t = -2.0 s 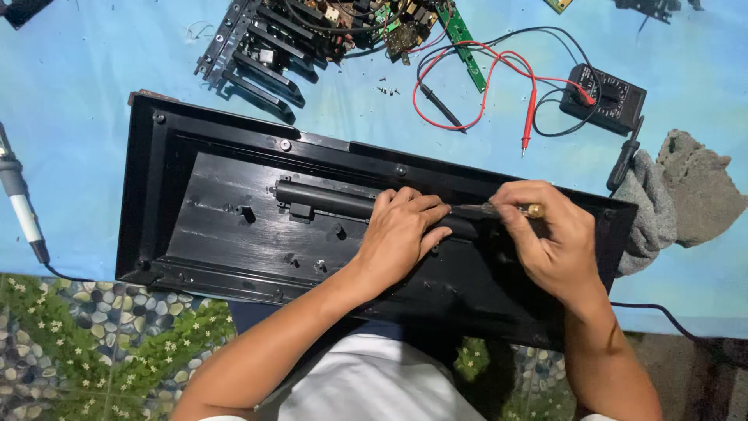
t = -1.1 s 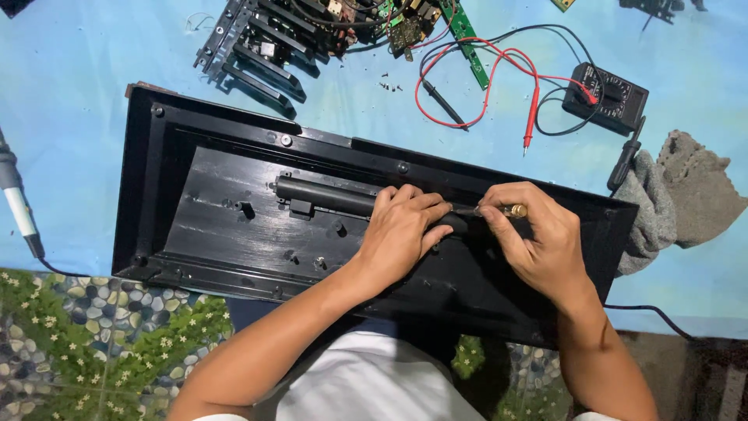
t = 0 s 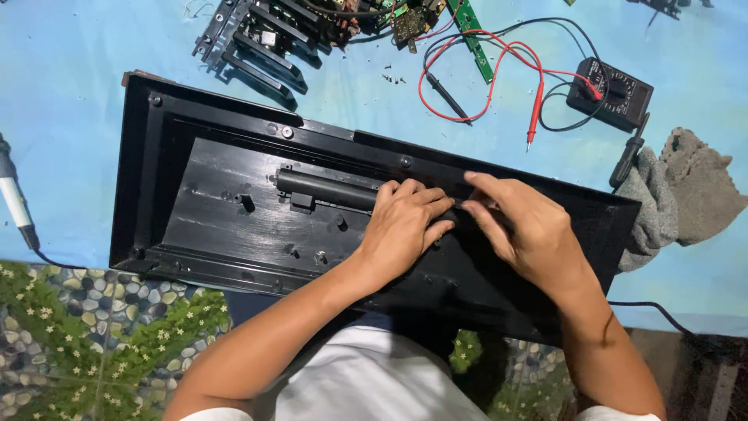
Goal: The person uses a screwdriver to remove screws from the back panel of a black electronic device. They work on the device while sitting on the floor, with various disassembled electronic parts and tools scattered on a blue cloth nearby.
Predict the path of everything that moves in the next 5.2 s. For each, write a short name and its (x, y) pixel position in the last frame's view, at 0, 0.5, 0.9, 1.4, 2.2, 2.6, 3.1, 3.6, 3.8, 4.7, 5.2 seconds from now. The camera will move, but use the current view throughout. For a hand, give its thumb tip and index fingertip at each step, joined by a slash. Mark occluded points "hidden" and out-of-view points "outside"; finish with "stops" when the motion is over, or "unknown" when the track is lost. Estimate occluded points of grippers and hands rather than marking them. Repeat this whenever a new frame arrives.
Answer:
small metal screwdriver with brass cap: (482, 205) (480, 201) (476, 195) (475, 187) (471, 160) (472, 143) (479, 133) stops
left hand: (451, 224)/(450, 207) (452, 224)/(451, 204) (451, 223)/(450, 202) (450, 217)/(448, 199) (442, 195)/(446, 173) (442, 179)/(449, 156) (444, 166)/(447, 150) (445, 161)/(445, 139) stops
right hand: (472, 198)/(469, 175) (471, 198)/(471, 178) (471, 194)/(475, 162) (462, 194)/(463, 154) (462, 169)/(472, 125) (463, 152)/(478, 103) (479, 141)/(488, 82) (473, 129)/(493, 75) (478, 132)/(494, 70) (470, 133)/(486, 83) (476, 130)/(489, 77)

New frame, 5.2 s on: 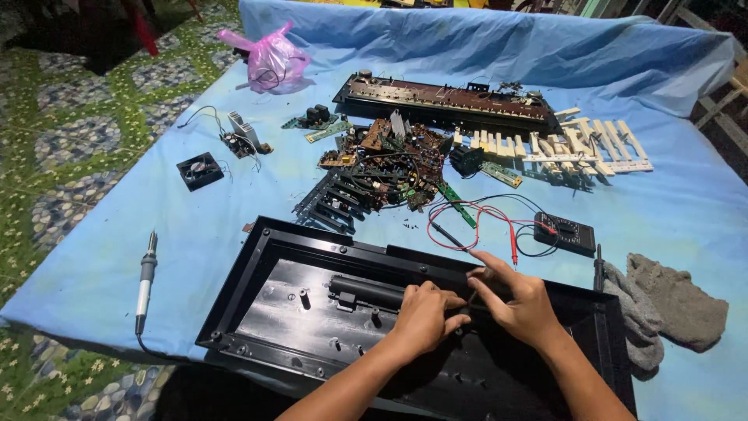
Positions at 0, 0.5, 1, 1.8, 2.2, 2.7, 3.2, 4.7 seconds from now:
small metal screwdriver with brass cap: (479, 287) (481, 283) (481, 286) (487, 224) (425, 212) (427, 213) (440, 208) (517, 333)
left hand: (465, 320)/(461, 306) (464, 319)/(461, 307) (464, 320)/(461, 308) (447, 312)/(456, 295) (428, 310)/(434, 285) (437, 316)/(435, 291) (441, 317)/(441, 294) (449, 323)/(449, 301)
right hand: (476, 286)/(473, 250) (476, 288)/(475, 249) (476, 288)/(474, 251) (477, 226)/(473, 211) (421, 223)/(419, 211) (420, 224)/(420, 218) (429, 218)/(430, 213) (509, 345)/(503, 336)

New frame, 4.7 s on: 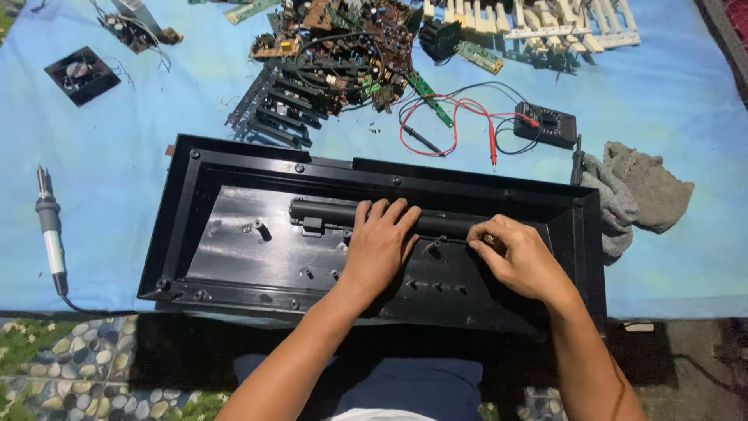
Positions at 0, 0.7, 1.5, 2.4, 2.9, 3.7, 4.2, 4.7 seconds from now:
small metal screwdriver with brass cap: (486, 239) (481, 247) (467, 254) (463, 254) hidden hidden hidden (468, 259)
left hand: (416, 234)/(417, 212) (418, 236)/(418, 214) (417, 237)/(417, 214) (417, 238)/(418, 213) (416, 235)/(417, 213) (417, 234)/(417, 212) (418, 234)/(419, 212) (442, 248)/(449, 218)
right hand: (478, 251)/(471, 242) (467, 255)/(461, 247) (452, 250)/(449, 243) (450, 250)/(451, 239) (456, 244)/(449, 237) (454, 241)/(449, 241) (452, 246)/(451, 243) (460, 254)/(452, 247)

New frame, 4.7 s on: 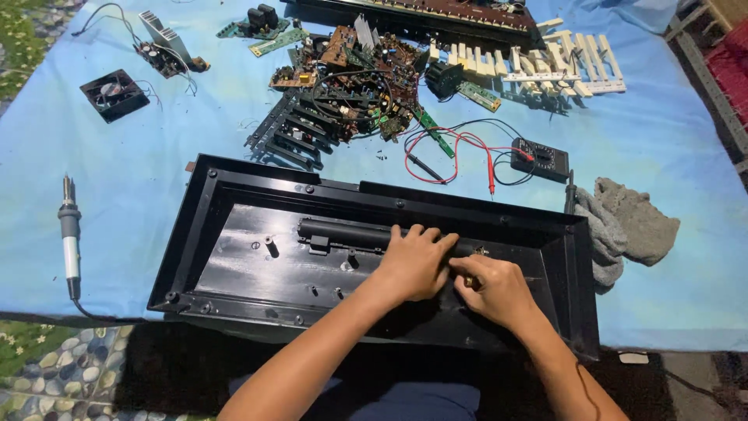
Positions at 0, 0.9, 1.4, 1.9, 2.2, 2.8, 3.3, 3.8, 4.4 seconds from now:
small metal screwdriver with brass cap: (469, 280) (479, 260) (506, 238) (475, 241) stops
right hand: (461, 274)/(453, 268) (471, 271)/(463, 250) (506, 221)/(496, 206) (475, 227)/(473, 216) (474, 226)/(472, 216) (473, 225)/(469, 214) (465, 228)/(469, 203) (460, 238)/(461, 212) (462, 244)/(458, 226)

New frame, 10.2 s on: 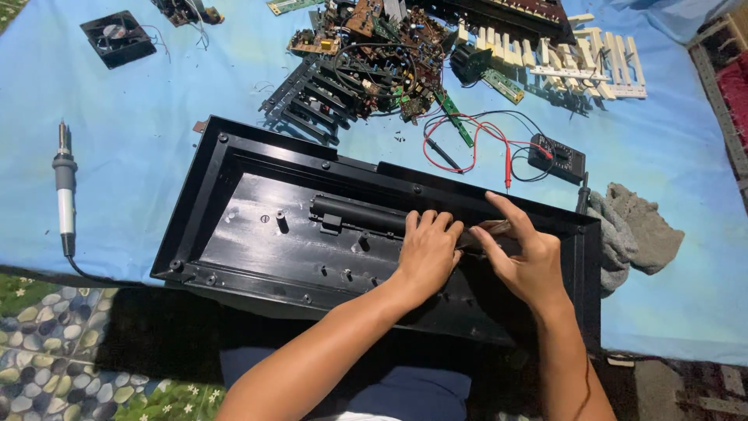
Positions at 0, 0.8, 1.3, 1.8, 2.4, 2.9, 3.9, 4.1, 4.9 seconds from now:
small metal screwdriver with brass cap: (489, 233) (489, 232) (489, 232) (488, 233) (487, 234) (485, 235) (483, 233) (484, 227) (491, 200)
left hand: (460, 249)/(458, 229) (461, 248)/(458, 231) (456, 252)/(457, 230) (462, 248)/(458, 232) (457, 249)/(457, 229) (457, 251)/(457, 229) (454, 254)/(455, 233) (455, 255)/(455, 228) (371, 247)/(359, 206)
right hand: (477, 230)/(488, 192) (473, 230)/(493, 194) (475, 228)/(491, 196) (481, 228)/(490, 195) (478, 232)/(492, 197) (473, 231)/(483, 197) (473, 229)/(482, 199) (474, 225)/(485, 196) (490, 189)/(500, 159)

